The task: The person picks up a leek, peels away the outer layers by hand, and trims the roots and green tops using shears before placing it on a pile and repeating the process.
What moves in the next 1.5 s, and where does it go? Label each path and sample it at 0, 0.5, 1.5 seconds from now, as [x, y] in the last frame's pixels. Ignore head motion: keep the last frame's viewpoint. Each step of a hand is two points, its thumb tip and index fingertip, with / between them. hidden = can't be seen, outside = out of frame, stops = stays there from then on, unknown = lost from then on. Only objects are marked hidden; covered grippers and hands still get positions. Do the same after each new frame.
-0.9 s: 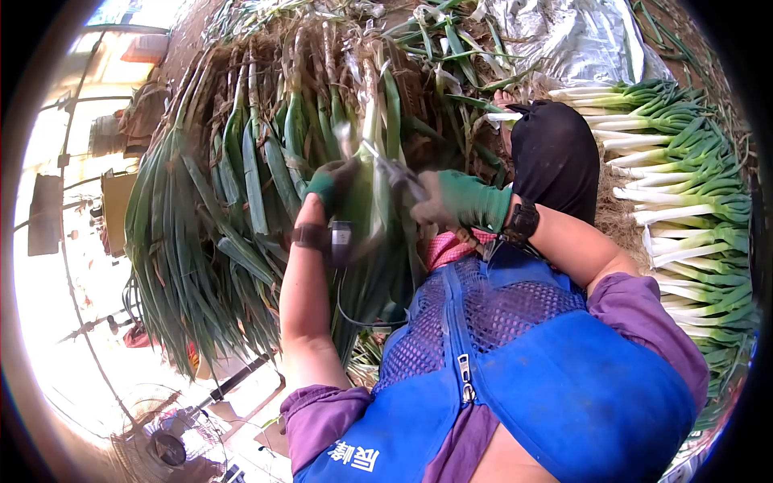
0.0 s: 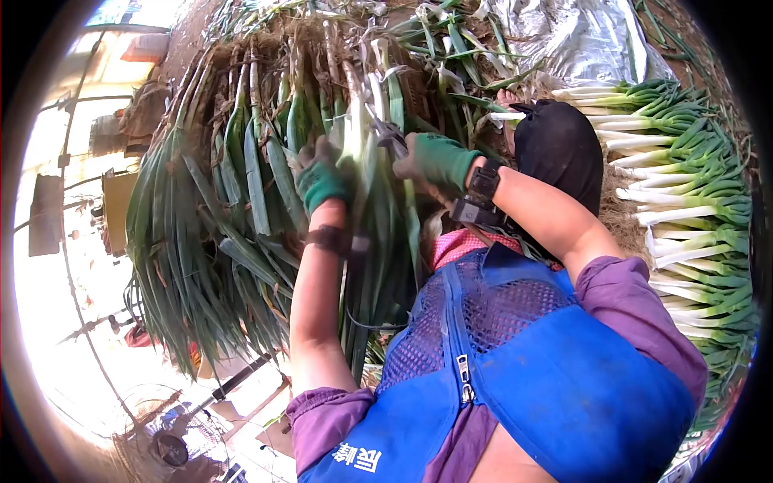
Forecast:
metal shears: [389, 135] [409, 197] [390, 121]
leek with white stalk and long green leaves: [360, 169] [363, 183] [377, 188]
left hand: [349, 157]/[326, 148] [363, 168]/[362, 169] [389, 207]/[381, 207]
right hand: [400, 171]/[413, 165] [442, 243]/[448, 226] [403, 148]/[417, 154]

